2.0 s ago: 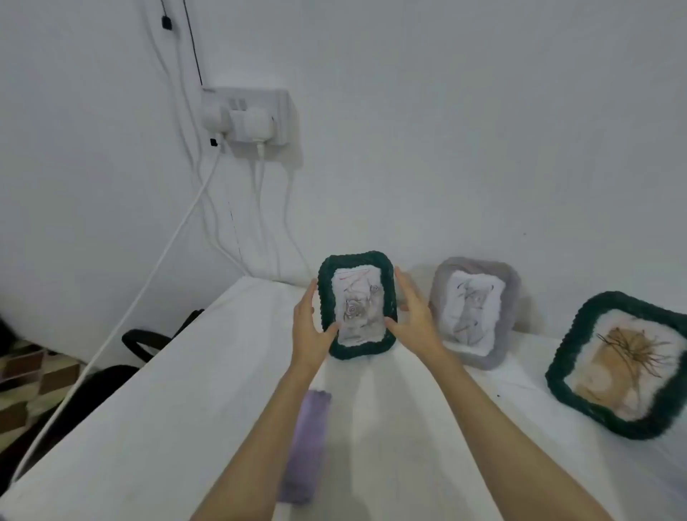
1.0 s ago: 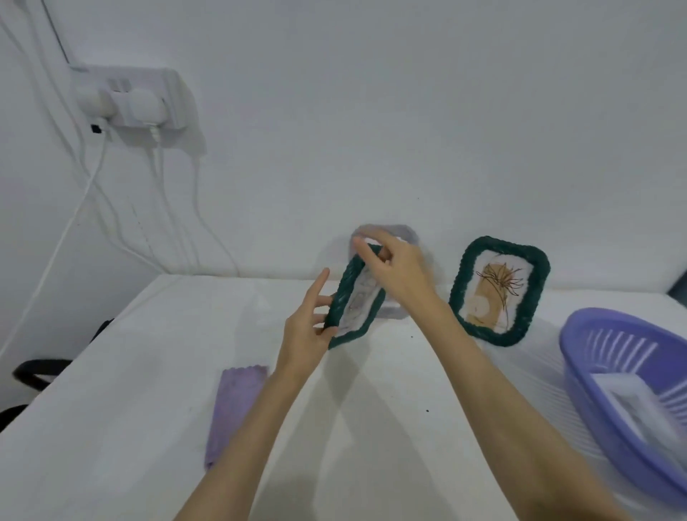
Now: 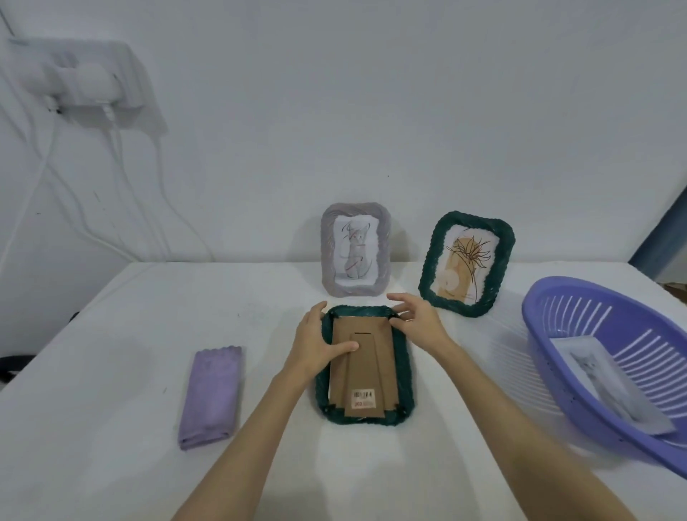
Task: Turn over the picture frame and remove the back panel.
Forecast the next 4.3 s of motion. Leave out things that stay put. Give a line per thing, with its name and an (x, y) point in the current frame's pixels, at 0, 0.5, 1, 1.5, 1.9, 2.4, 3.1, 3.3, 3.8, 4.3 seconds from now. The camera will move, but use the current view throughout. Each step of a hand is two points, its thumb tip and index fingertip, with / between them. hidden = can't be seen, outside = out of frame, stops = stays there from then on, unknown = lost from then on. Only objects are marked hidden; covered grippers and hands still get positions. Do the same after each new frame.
brown cardboard back panel: (363, 363) (364, 369) (365, 368) (362, 366) (363, 367) (363, 368) (363, 367) (366, 360) (365, 353) (295, 362)
left hand: (361, 343)/(326, 301) (352, 347)/(333, 322) (351, 346)/(335, 320) (359, 394)/(340, 346) (359, 428)/(339, 406) (352, 428)/(341, 418) (366, 410)/(355, 399) (373, 421)/(351, 393) (369, 408)/(331, 333) (296, 405)/(281, 341)
right hand: (393, 322)/(386, 298) (381, 335)/(385, 322) (378, 332)/(378, 315) (376, 383)/(388, 342) (384, 428)/(392, 399) (386, 429)/(393, 404) (381, 397)/(380, 384) (379, 404)/(384, 386) (376, 403)/(403, 340) (384, 380)/(384, 368)

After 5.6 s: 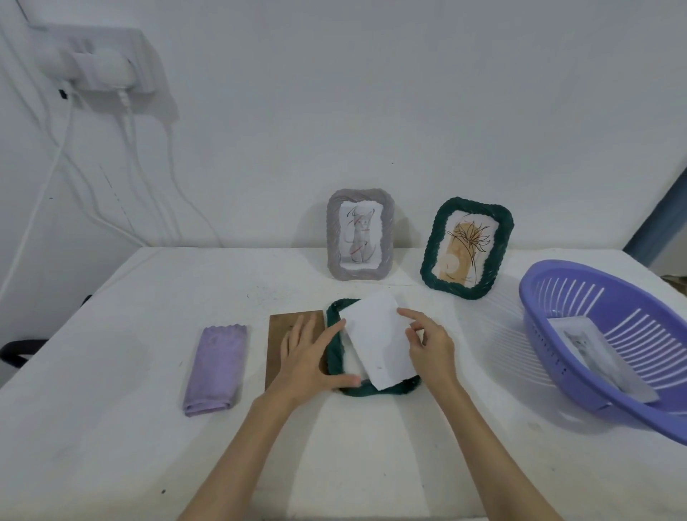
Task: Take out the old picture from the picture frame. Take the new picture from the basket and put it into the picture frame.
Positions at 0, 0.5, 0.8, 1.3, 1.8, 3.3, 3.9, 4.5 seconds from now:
white-backed sketch picture: (380, 339) (446, 316) (500, 349) (530, 357) (526, 362) stops
gray cat picture: (600, 359) (600, 359) (581, 338) (601, 328) (598, 354) (597, 296) (429, 286) (377, 334)
left hand: (366, 380)/(343, 317) (431, 329)/(424, 288) (484, 361)/(477, 314) (516, 372)/(497, 331) (553, 326)/(520, 289) (546, 310)/(570, 249) (398, 303)/(396, 272) (353, 366)/(349, 325)
right hand: (410, 333)/(397, 315) (517, 306)/(513, 285) (561, 325)/(554, 318) (573, 344)/(571, 318) (597, 342)/(597, 331) (603, 299)/(595, 289) (441, 307)/(437, 278) (397, 353)/(389, 322)

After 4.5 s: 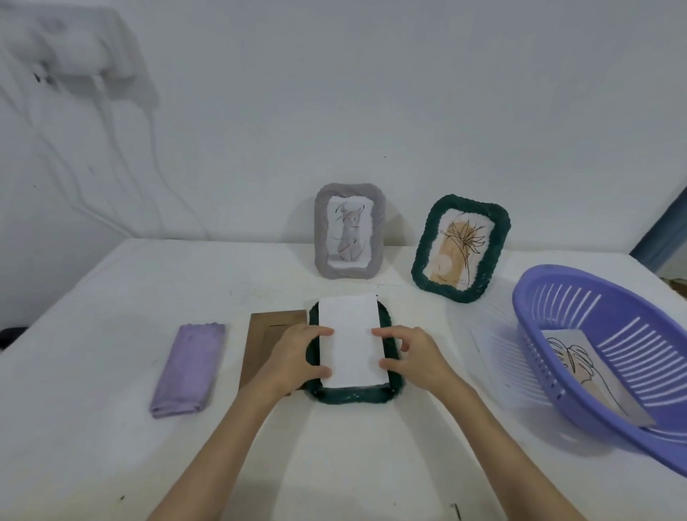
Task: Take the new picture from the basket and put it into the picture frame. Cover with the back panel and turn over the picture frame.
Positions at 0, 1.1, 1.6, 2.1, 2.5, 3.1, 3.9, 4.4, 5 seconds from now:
brown cardboard back panel: (269, 346) (269, 346) (278, 351) (276, 347) (326, 313) (352, 338) (351, 344) (351, 349) (352, 351)
gray cat picture: (352, 341) (351, 349) (352, 356) (352, 356) (352, 356) hidden hidden hidden hidden
left hand: (332, 371)/(331, 327) (343, 378)/(327, 326) (291, 346)/(247, 327) (289, 347)/(257, 338) (339, 317)/(309, 300) (327, 356)/(331, 320) (331, 364)/(330, 328) (331, 367)/(330, 333) (354, 370)/(331, 337)
right hand: (379, 358)/(372, 325) (375, 356)/(377, 334) (382, 347)/(384, 328) (378, 354)/(381, 336) (363, 326)/(355, 306) (379, 357)/(377, 328) (378, 361)/(375, 333) (377, 361)/(374, 339) (375, 321)/(381, 303)

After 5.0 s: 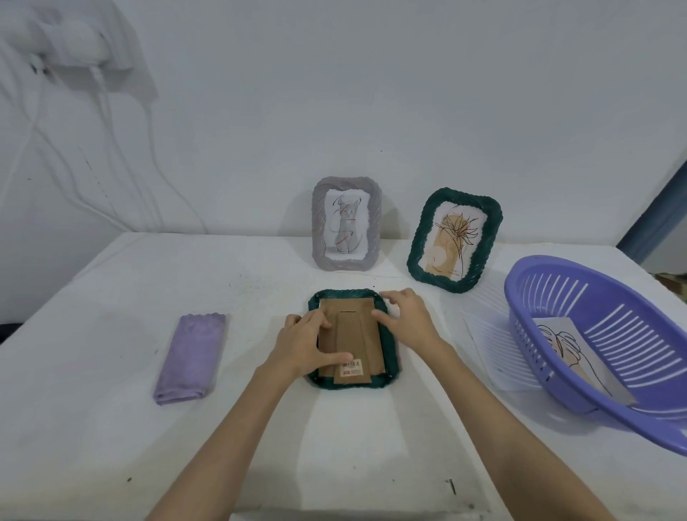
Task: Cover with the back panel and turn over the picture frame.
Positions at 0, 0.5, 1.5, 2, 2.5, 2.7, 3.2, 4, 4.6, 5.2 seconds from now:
green woven picture frame: (352, 339) (352, 339) (350, 339) (351, 339) (351, 338) (351, 338) (351, 338) (348, 338) (349, 338) (334, 304)
brown cardboard back panel: (350, 339) (350, 339) (350, 338) (350, 339) (349, 339) (350, 339) (349, 339) (347, 340) (347, 338) (338, 305)
left hand: (353, 356)/(330, 326) (352, 358)/(330, 327) (327, 309)/(324, 291) (362, 362)/(348, 323) (361, 362)/(347, 321) (361, 362)/(347, 322) (359, 360)/(347, 322) (332, 381)/(327, 336) (332, 355)/(316, 320) (330, 300)/(310, 266)
right hand: (373, 310)/(378, 293) (367, 308)/(369, 295) (369, 305)/(376, 288) (377, 368)/(375, 347) (379, 374)/(375, 354) (378, 369)/(375, 353) (362, 361)/(359, 342) (361, 364)/(357, 348) (362, 356)/(366, 327) (373, 267)/(370, 243)

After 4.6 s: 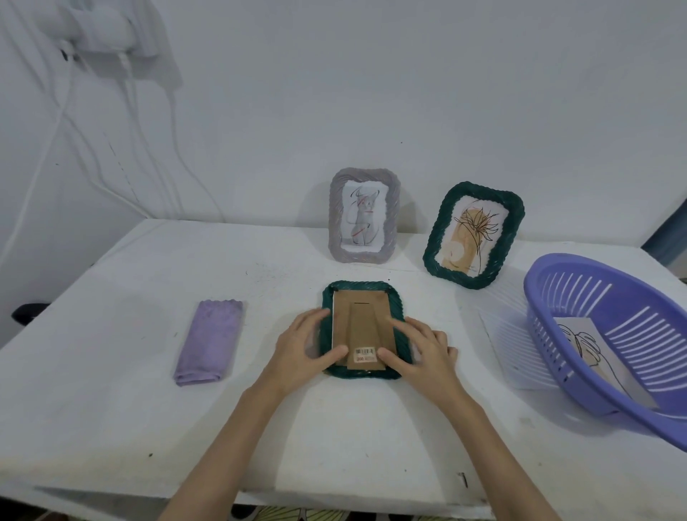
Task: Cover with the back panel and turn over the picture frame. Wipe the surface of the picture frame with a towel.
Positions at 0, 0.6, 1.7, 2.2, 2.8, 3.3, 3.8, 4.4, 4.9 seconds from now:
green woven picture frame: (364, 329) (351, 294) (346, 330) stops
brown cardboard back panel: (363, 329) (356, 296) hidden hidden hidden hidden hidden hidden hidden
folded purple towel: (209, 342) (209, 342) (209, 342) (200, 343) (267, 325) (348, 354) (356, 318) (334, 350) (324, 293)
left hand: (347, 345)/(331, 310) (348, 290)/(329, 256) (326, 337)/(316, 295) (236, 300)/(231, 284) (273, 315)/(270, 289) (312, 336)/(316, 298) (333, 385)/(310, 300) (331, 376)/(308, 297) (332, 376)/(312, 297)
right hand: (377, 347)/(382, 319) (392, 259)/(389, 235) (367, 327)/(377, 285) (375, 330)/(374, 298) (331, 318)/(329, 285) (353, 337)/(347, 321) (366, 325)/(367, 308) (352, 378)/(339, 362) (347, 302)/(334, 292)

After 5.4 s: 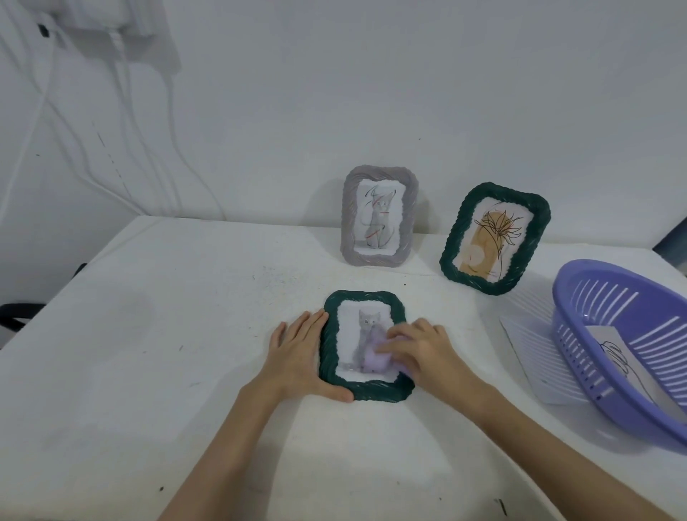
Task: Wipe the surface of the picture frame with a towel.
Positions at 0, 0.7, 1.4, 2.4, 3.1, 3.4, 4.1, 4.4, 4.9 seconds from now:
green woven picture frame: (366, 346) (366, 347) (369, 350) (364, 346) (364, 315) (349, 278) (278, 208) (260, 202) (262, 210)
gray cat picture: (364, 341) (363, 323) (371, 374) (367, 342) (366, 313) (349, 275) (277, 205) (258, 199) (262, 207)
folded purple towel: (379, 351) (369, 363) (356, 318) (267, 343) stops
left hand: (357, 405)/(326, 306) (357, 401)/(326, 307) (360, 331)/(349, 283) (343, 350)/(333, 309) (342, 325)/(336, 269) (319, 294)/(308, 237) (251, 233)/(233, 178) (234, 225)/(219, 179) (250, 238)/(215, 188)
right hand: (392, 372)/(378, 356) (367, 326)/(379, 347) (374, 307)/(369, 308) (398, 337)/(404, 322) (395, 302)/(419, 279) (381, 264)/(407, 219) (306, 208)/(307, 156) (285, 203)/(284, 155) (277, 229)/(296, 171)

